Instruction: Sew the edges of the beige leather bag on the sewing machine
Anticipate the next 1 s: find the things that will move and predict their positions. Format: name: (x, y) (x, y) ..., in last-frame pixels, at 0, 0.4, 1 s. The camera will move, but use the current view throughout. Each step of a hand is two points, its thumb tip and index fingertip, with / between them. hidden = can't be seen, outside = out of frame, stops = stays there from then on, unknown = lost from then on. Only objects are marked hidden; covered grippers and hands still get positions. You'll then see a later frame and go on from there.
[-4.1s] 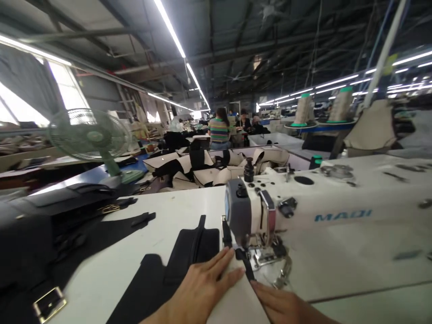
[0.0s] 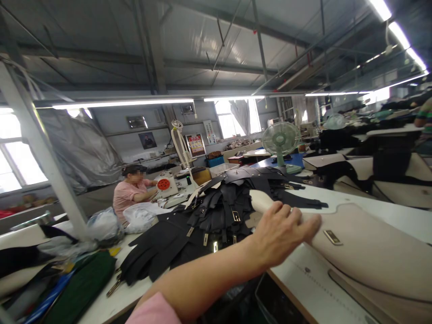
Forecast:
beige leather bag: (358, 252) (319, 252) (342, 237)
left hand: (311, 239)/(327, 225) outside outside

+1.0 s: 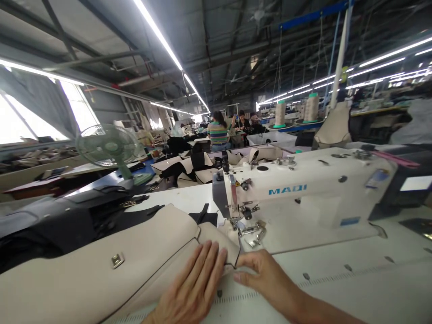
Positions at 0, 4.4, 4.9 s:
beige leather bag: (128, 265) hidden (156, 248)

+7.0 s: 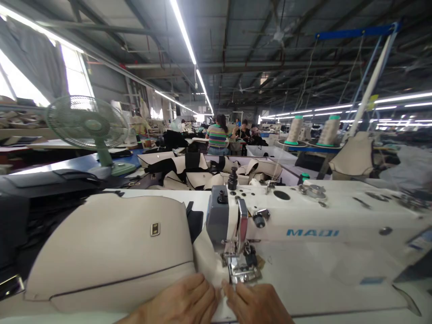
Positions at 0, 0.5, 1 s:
beige leather bag: (125, 252) (135, 244) (140, 235)
left hand: (215, 302)/(219, 298) (213, 290)/(219, 288) (211, 283)/(217, 280)
right hand: (231, 292)/(223, 284) (231, 289)/(223, 282) (233, 286)/(235, 293)

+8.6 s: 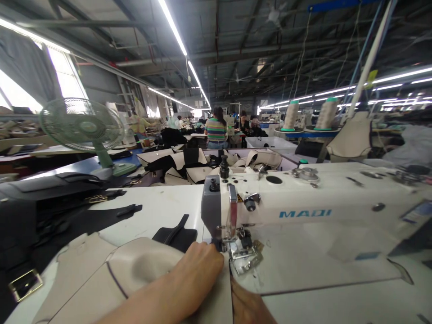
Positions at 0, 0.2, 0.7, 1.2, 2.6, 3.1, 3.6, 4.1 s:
beige leather bag: (142, 283) (144, 280) (152, 270) (148, 274) (141, 308) (140, 307) (140, 311) (141, 313)
left hand: (207, 266)/(212, 275) (205, 271)/(212, 275) (206, 267)/(215, 275) (206, 261)/(212, 269) (211, 271)/(221, 279) (210, 274)/(225, 276) (214, 267)/(217, 274) (216, 264)/(216, 274)
right hand: (231, 301)/(215, 280) (229, 301)/(217, 281) (227, 304)/(215, 303) (231, 303)/(219, 305) (228, 306)/(213, 302) (230, 310)/(219, 317) (235, 312)/(216, 307) (239, 314)/(218, 305)

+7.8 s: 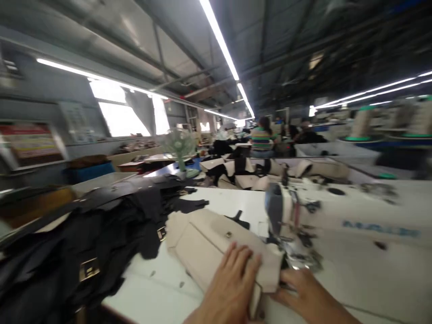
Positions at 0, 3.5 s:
beige leather bag: (219, 252) (234, 249)
left hand: outside/(265, 258) (290, 320)/(290, 318)
right hand: (266, 293)/(268, 295) (306, 269)/(303, 261)

